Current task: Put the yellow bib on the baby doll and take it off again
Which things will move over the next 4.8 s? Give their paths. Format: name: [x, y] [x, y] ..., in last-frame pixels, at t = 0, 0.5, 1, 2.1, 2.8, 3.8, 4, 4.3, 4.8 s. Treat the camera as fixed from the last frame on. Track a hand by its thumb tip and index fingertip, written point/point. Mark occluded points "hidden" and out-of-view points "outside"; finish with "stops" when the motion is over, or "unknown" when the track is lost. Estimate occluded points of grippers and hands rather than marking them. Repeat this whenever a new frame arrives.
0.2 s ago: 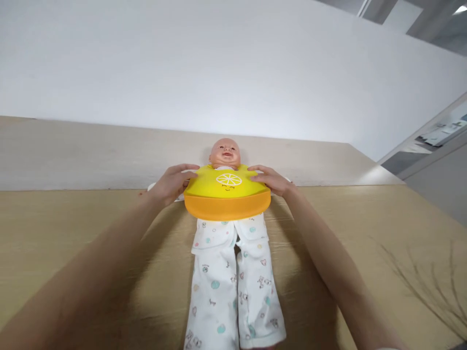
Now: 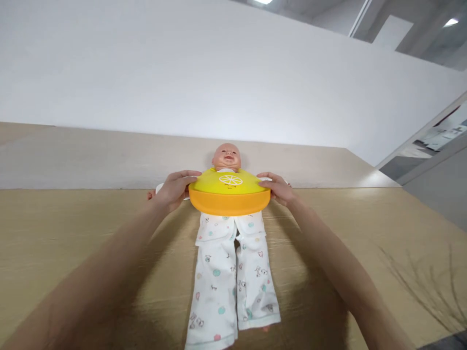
left hand: [201, 181]/[201, 178] [174, 197]/[175, 205] [174, 198]/[178, 192] unknown
right hand: [257, 186]/[257, 180] [281, 187]/[282, 188] [276, 193]/[275, 185] [266, 225]/[267, 231] [267, 227]/[266, 233] [266, 222]/[261, 224] stops

